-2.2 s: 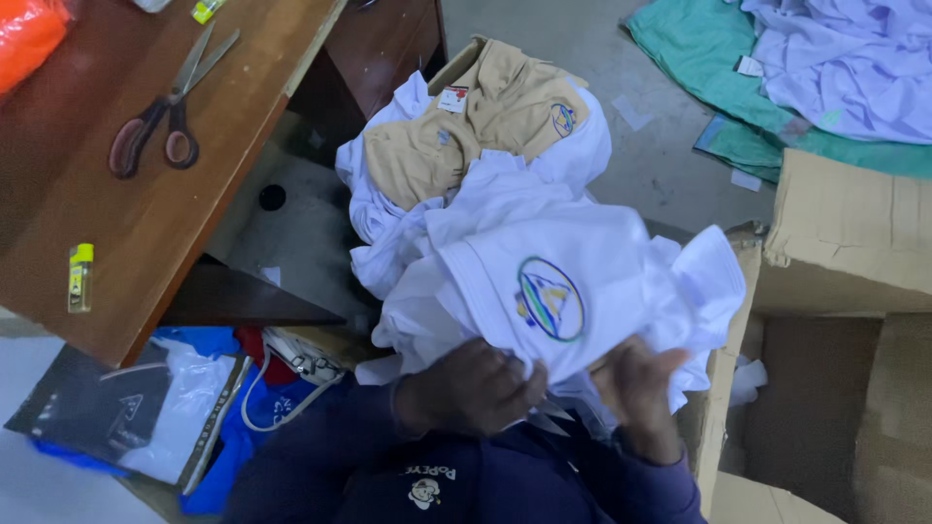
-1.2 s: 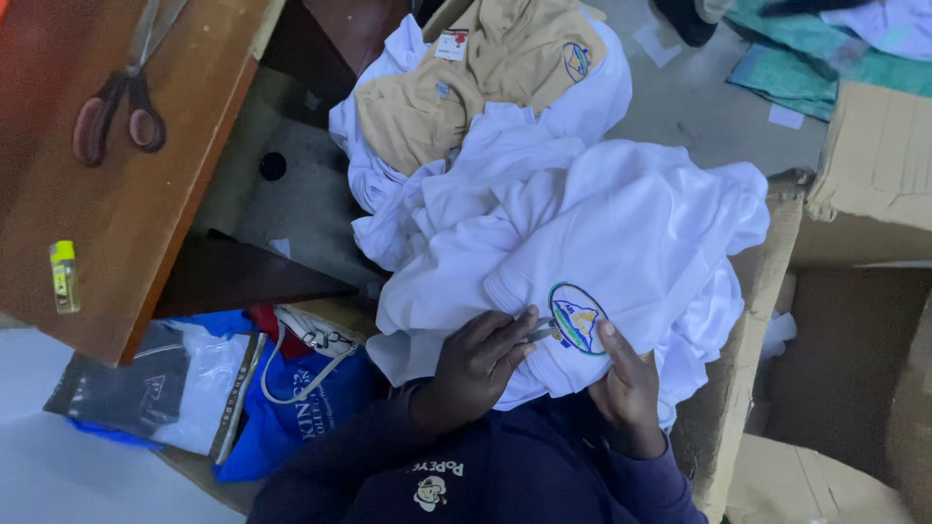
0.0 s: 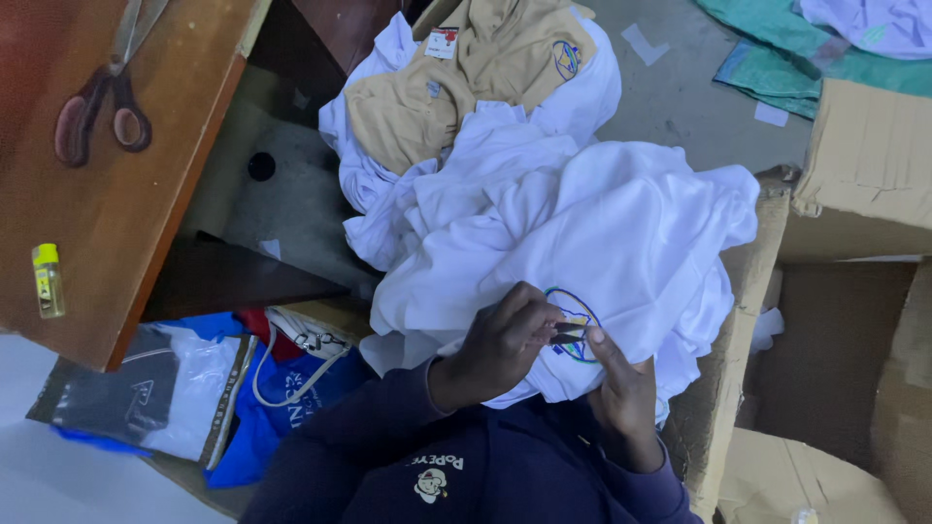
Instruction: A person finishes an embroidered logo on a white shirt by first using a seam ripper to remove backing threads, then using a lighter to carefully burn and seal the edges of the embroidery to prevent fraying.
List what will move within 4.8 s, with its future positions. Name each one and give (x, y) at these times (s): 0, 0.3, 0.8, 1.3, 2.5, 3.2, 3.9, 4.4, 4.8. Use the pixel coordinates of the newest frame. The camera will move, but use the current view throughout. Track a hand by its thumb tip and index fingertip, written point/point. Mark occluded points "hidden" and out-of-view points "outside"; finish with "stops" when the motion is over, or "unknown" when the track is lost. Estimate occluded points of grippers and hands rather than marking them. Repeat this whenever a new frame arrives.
small metal thread snips: (559, 332) (527, 306) (545, 331) (547, 334) (556, 344) (560, 337) (547, 332) (539, 328) (549, 325)
left hand: (546, 326)/(554, 322) (554, 325)/(548, 313) (536, 345)/(551, 310) (537, 348)/(556, 320) (549, 356)/(563, 329) (540, 330)/(569, 327) stops
right hand: (587, 339)/(589, 310) (593, 324)/(601, 286) (589, 347)/(595, 317) (594, 353)/(602, 322) (597, 365)/(607, 333) (601, 351)/(606, 317) (618, 347)/(586, 320) (621, 349)/(584, 328) (617, 352)/(586, 320)

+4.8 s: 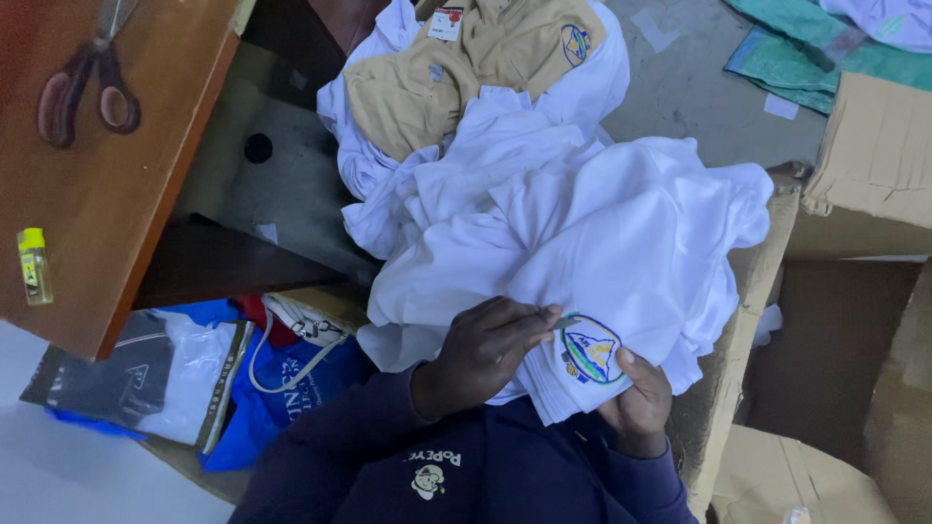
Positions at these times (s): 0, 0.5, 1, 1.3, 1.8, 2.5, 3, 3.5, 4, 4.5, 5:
small metal thread snips: (553, 325) (547, 359) (552, 360) (552, 357) (543, 350) (543, 362) (545, 361) (545, 360) (543, 355) (553, 357) (563, 383)
left hand: (549, 334)/(558, 309) (540, 370)/(549, 342) (544, 370)/(554, 341) (542, 368)/(556, 341) (536, 360)/(546, 337) (535, 374)/(544, 345) (537, 373)/(547, 344) (536, 371)/(546, 345) (534, 369)/(546, 337) (542, 365)/(556, 341) (560, 396)/(574, 367)
right hand: (620, 351)/(589, 317) (629, 336)/(605, 307) (627, 333)/(592, 312) (628, 333)/(592, 312) (626, 335)/(586, 313) (633, 338)/(612, 303) (632, 340)/(619, 307) (632, 339)/(614, 308) (630, 340)/(608, 310) (625, 343)/(609, 302) (621, 349)/(610, 314)

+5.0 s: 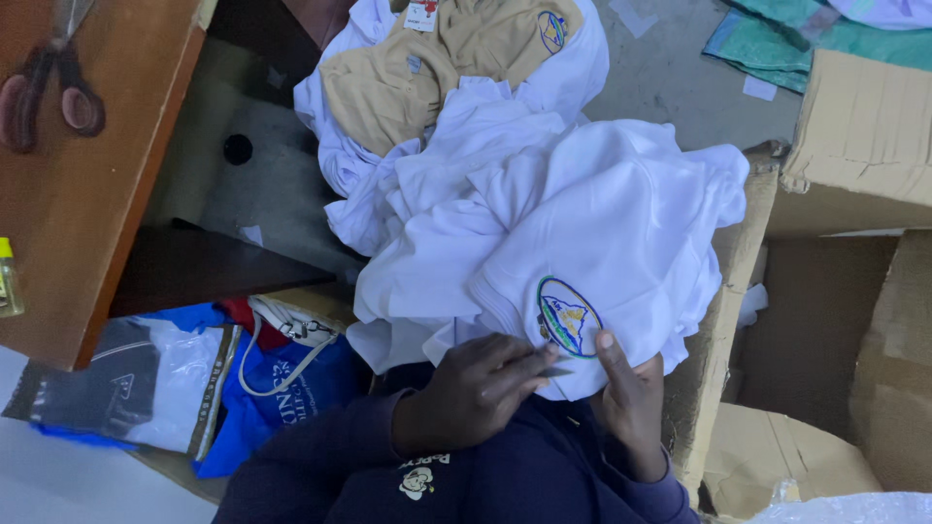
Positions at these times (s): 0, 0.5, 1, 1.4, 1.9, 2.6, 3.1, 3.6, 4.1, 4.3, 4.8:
small metal thread snips: (546, 370) (537, 360) (539, 338) (538, 364) (543, 366) (543, 363) (545, 356) (533, 358) (520, 354) stops
left hand: (544, 383)/(556, 353) (541, 364)/(559, 335) (541, 364)/(546, 297) (531, 372)/(547, 342) (533, 376)/(551, 344) (531, 371)/(549, 344) (531, 363)/(550, 346) (525, 366)/(537, 339) (511, 367)/(524, 336) stops
right hand: (602, 333)/(592, 299) (584, 331)/(574, 319) (583, 351)/(589, 322) (581, 348)/(583, 320) (589, 327)/(576, 315) (587, 328)/(575, 316) (590, 331)/(580, 325) (586, 347)/(589, 324) (574, 358)/(601, 337) (574, 358)/(598, 341) (585, 346)/(606, 316)

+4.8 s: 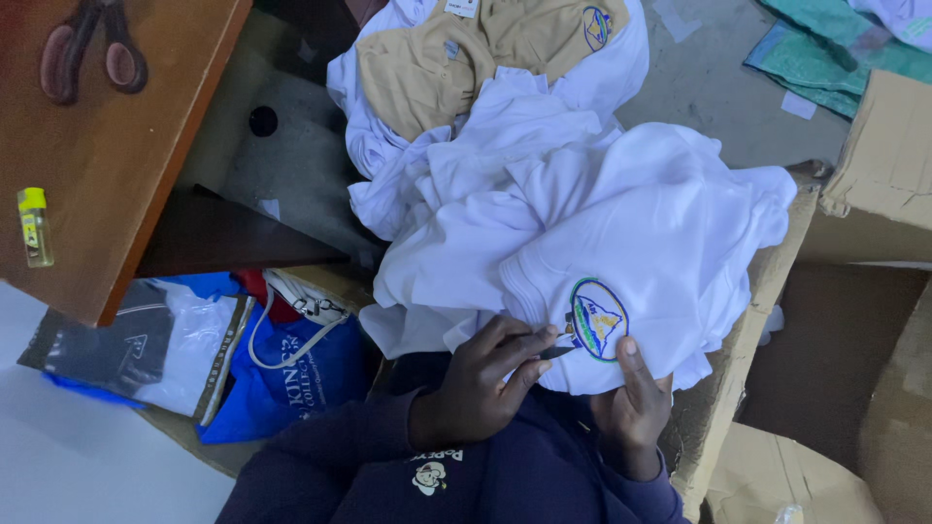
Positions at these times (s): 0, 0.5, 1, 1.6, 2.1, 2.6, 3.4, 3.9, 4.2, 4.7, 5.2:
right hand: (612, 352)/(635, 323) (621, 348)/(642, 313) (597, 361)/(627, 344) (635, 344)/(633, 310) (638, 344)/(644, 309) (630, 346)/(636, 314) (634, 347)/(648, 306) (637, 345)/(641, 303) (639, 348)/(636, 311) (633, 344)/(616, 318) (634, 345)/(621, 316)

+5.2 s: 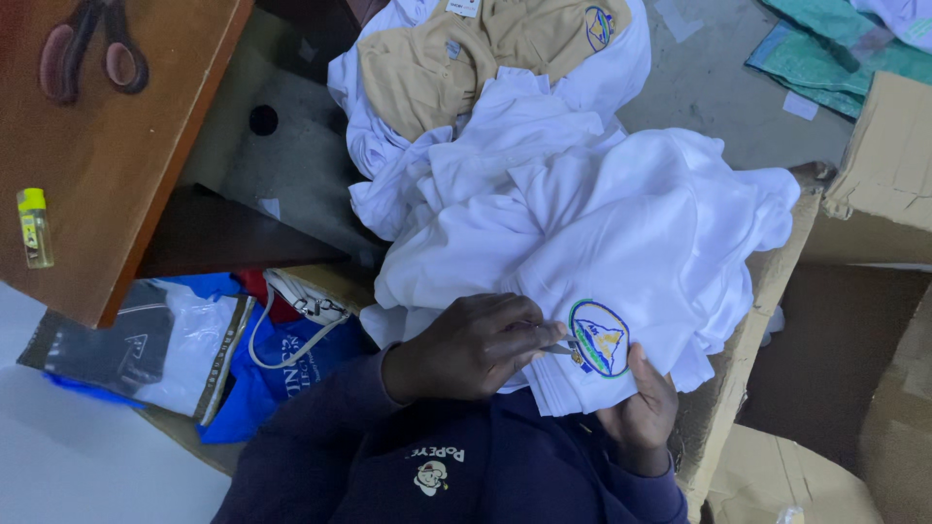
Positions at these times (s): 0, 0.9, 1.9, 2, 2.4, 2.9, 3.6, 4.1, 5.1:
small metal thread snips: (555, 345) (556, 340) (484, 282) (554, 300) (574, 314) (574, 305) (591, 320) (587, 316) (579, 317)
left hand: (542, 352)/(561, 331) (546, 346)/(563, 333) (527, 274)/(536, 238) (567, 321)/(576, 262) (565, 319)/(593, 309) (573, 323)/(597, 315) (582, 318)/(604, 317) (580, 323)/(596, 307) (580, 319)/(595, 306)
right hand: (635, 348)/(623, 319) (631, 347)/(622, 309) (630, 362)/(656, 329) (640, 350)/(656, 311) (629, 348)/(651, 303) (630, 350)/(652, 302) (622, 347)/(639, 310) (624, 356)/(649, 325) (599, 371)/(618, 352)

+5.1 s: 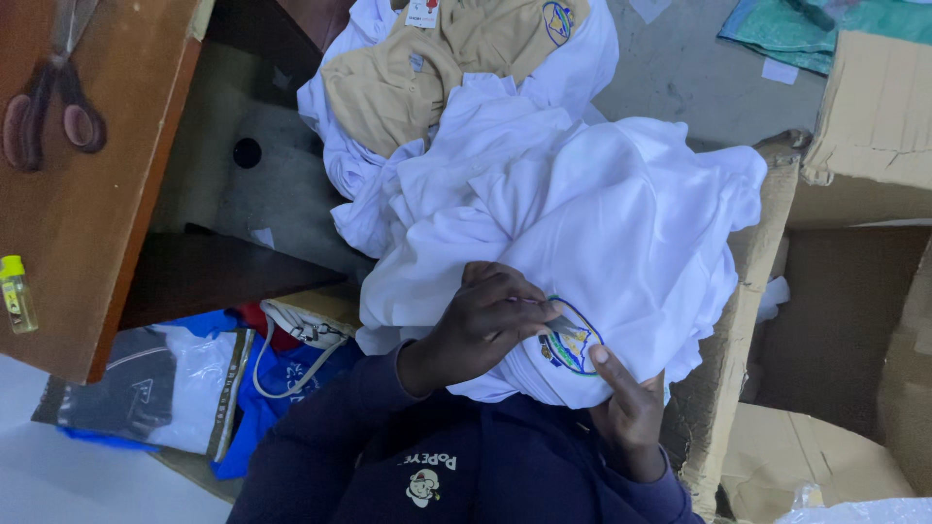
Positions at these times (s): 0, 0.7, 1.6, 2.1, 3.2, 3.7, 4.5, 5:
small metal thread snips: (545, 323) (557, 328) (558, 320) (534, 382) (511, 383) (523, 356) (530, 351) (532, 349)
left hand: (547, 324)/(559, 310) (551, 337)/(563, 322) (554, 314)/(567, 323) (548, 387)/(559, 348) (507, 362)/(508, 316) (517, 371)/(523, 335) (520, 367)/(529, 332) (520, 365)/(528, 330)
right hand: (583, 370)/(598, 350) (603, 345)/(615, 309) (602, 343)/(615, 304) (607, 353)/(626, 329) (568, 347)/(571, 316) (573, 360)/(583, 335) (580, 357)/(588, 332) (588, 351)/(609, 314)

